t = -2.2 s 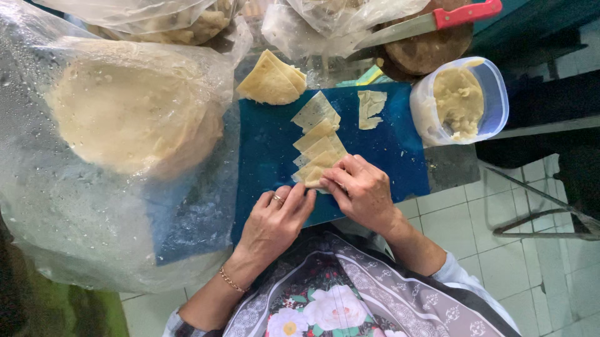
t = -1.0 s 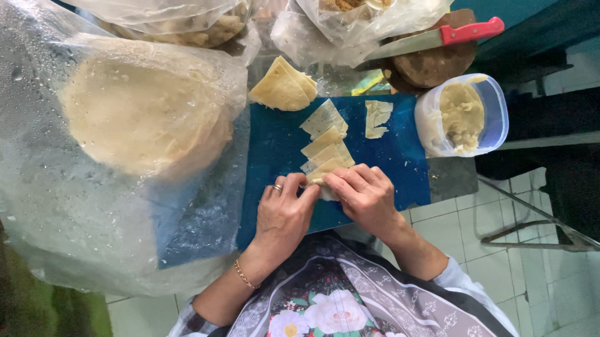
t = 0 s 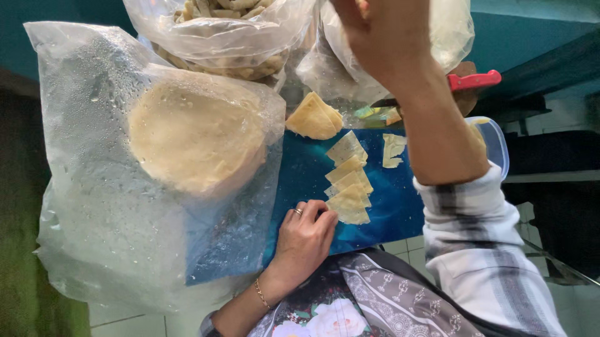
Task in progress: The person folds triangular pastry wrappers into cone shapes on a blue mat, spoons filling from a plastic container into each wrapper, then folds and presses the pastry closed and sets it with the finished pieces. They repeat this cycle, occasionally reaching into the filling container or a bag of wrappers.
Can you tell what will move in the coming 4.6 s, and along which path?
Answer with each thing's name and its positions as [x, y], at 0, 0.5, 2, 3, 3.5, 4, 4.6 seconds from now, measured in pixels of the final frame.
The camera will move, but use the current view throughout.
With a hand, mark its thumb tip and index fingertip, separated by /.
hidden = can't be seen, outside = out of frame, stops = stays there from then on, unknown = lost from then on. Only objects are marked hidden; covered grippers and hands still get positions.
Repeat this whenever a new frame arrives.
white plastic spoon: [385, 43] [380, 39] [354, 202] [360, 202] [377, 185] [382, 128] [387, 55]
left hand: [334, 222]/[333, 220] [332, 221]/[330, 217] [328, 220]/[342, 203] [334, 226]/[349, 206] [330, 226]/[342, 209] [327, 211]/[319, 205] [331, 215]/[327, 212]
right hand: [357, 10]/[361, 11] [390, 47]/[395, 49] [377, 210]/[376, 199] [386, 206]/[382, 197] [407, 184]/[403, 179] unknown

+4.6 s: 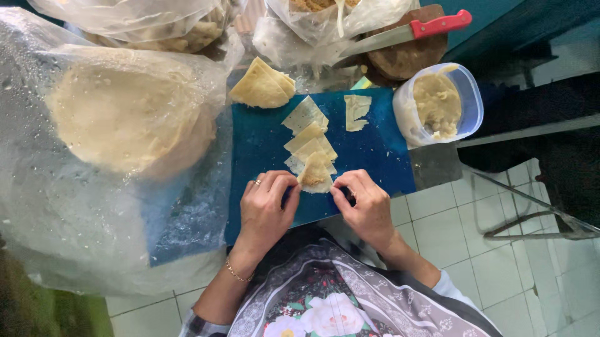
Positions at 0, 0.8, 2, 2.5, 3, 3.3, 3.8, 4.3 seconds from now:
triangular pastry wrapper: [315, 176] [315, 170] [314, 168] [312, 166] stops
left hand: [299, 186]/[293, 184] [307, 193]/[303, 181] [306, 186]/[301, 185] [305, 186]/[304, 179] [305, 176]/[301, 172] [303, 180]/[304, 177] [299, 172]/[295, 169] [294, 176]/[290, 172]
right hand: [332, 189]/[338, 185] [317, 193]/[325, 179] [315, 185]/[318, 179] [312, 184]/[315, 177] [314, 185]/[315, 176] [315, 177]/[315, 171] [315, 174]/[317, 169] [318, 182]/[312, 172]

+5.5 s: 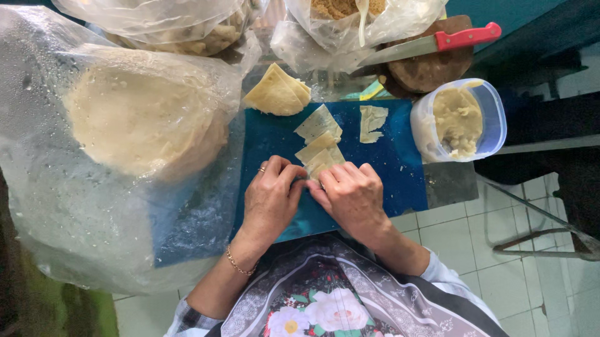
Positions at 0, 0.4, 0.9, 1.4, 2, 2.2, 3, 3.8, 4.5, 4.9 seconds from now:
triangular pastry wrapper: [319, 175] [328, 175] [333, 176] [326, 175] [319, 177] [321, 179] [315, 202] [311, 207] [311, 212] [315, 213]
left hand: [302, 183]/[301, 176] [304, 182]/[302, 176] [301, 184]/[301, 177] [308, 184]/[308, 177] [311, 186]/[308, 181] [309, 189]/[309, 185] [309, 210]/[305, 203] [309, 225]/[309, 216] [304, 228]/[309, 217] [301, 230]/[310, 218]
right hand: [309, 185]/[327, 186] [329, 180]/[334, 181] [349, 176]/[343, 179] [345, 176]/[341, 175] [327, 184]/[327, 170] [329, 180]/[333, 167] [332, 180]/[340, 167] [317, 219]/[319, 212] [318, 224]/[316, 215] [443, 167]/[454, 156]

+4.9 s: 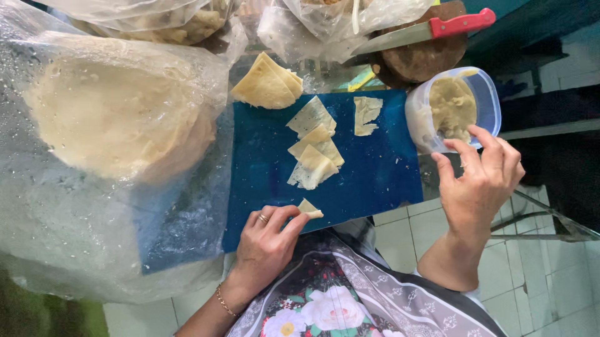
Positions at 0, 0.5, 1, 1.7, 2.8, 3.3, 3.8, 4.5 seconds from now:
white plastic spoon: [355, 14] [355, 14] [355, 14] [355, 14] [355, 14] [355, 14] [355, 14] outside
triangular pastry wrapper: [309, 210] [309, 210] [310, 210] [307, 206] [191, 18] hidden hidden hidden
left hand: [295, 228]/[304, 216] [295, 229]/[304, 216] [295, 228]/[305, 215] [302, 216]/[302, 207] [164, 37]/[151, 39] [293, 195]/[296, 174] [298, 204]/[299, 185] [299, 204]/[295, 190]
right hand: [438, 159]/[449, 148] [440, 156]/[454, 153] [357, 197]/[342, 189] [317, 218]/[315, 205] [327, 174]/[331, 166] [329, 175]/[334, 168] [333, 178]/[337, 175] [352, 7]/[364, 1]

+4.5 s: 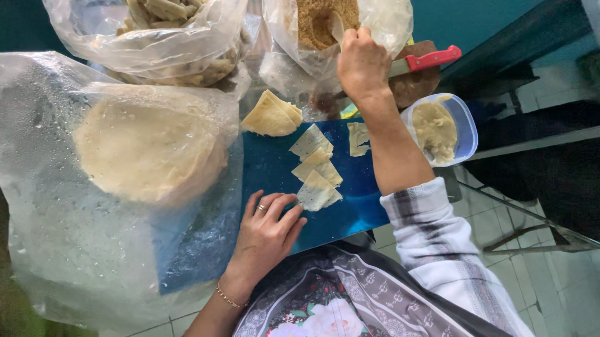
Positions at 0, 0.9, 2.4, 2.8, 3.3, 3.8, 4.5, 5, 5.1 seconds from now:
white plastic spoon: [337, 30] [333, 28] [344, 129] [332, 191] [331, 185] [338, 185] [341, 98] [342, 32] [342, 32]
left hand: [303, 222]/[300, 209] [308, 227]/[302, 217] [297, 218]/[294, 210] [307, 218]/[315, 197] [312, 219]/[318, 196] [307, 214]/[307, 193] [316, 218]/[315, 196] [297, 202]/[293, 201] [296, 203]/[293, 201]
right hand: [340, 49]/[349, 44] [338, 34]/[345, 32] [368, 127]/[363, 130] [348, 189]/[348, 183] [347, 186]/[348, 181] [359, 176]/[359, 174] [343, 21]/[340, 20] [335, 198]/[342, 193] [334, 198]/[340, 194]

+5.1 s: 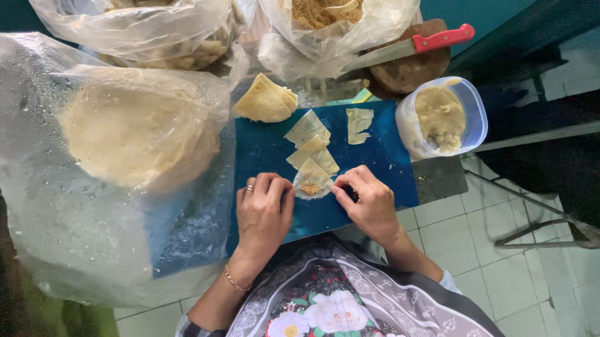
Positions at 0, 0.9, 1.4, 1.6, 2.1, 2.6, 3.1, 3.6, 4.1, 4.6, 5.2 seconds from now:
thin triangular pastry wrapper: [312, 181] [309, 179] [311, 178] [309, 173] [311, 177] [315, 192] stops
left hand: [293, 192]/[288, 190] [297, 198]/[295, 180] [300, 193]/[300, 178] [307, 198]/[309, 175] [305, 200]/[308, 191] [308, 206]/[307, 194] [310, 219]/[312, 205] [308, 204]/[309, 199] [313, 209]/[312, 205] stops
right hand: [333, 188]/[339, 184] [319, 198]/[324, 185] [319, 201]/[320, 185] [317, 204]/[317, 184] [319, 202]/[315, 191] [320, 209]/[320, 203] [321, 212]/[322, 205] [322, 214]/[321, 207] [366, 180]/[376, 162] [436, 168]/[444, 158] [335, 199]/[313, 186]

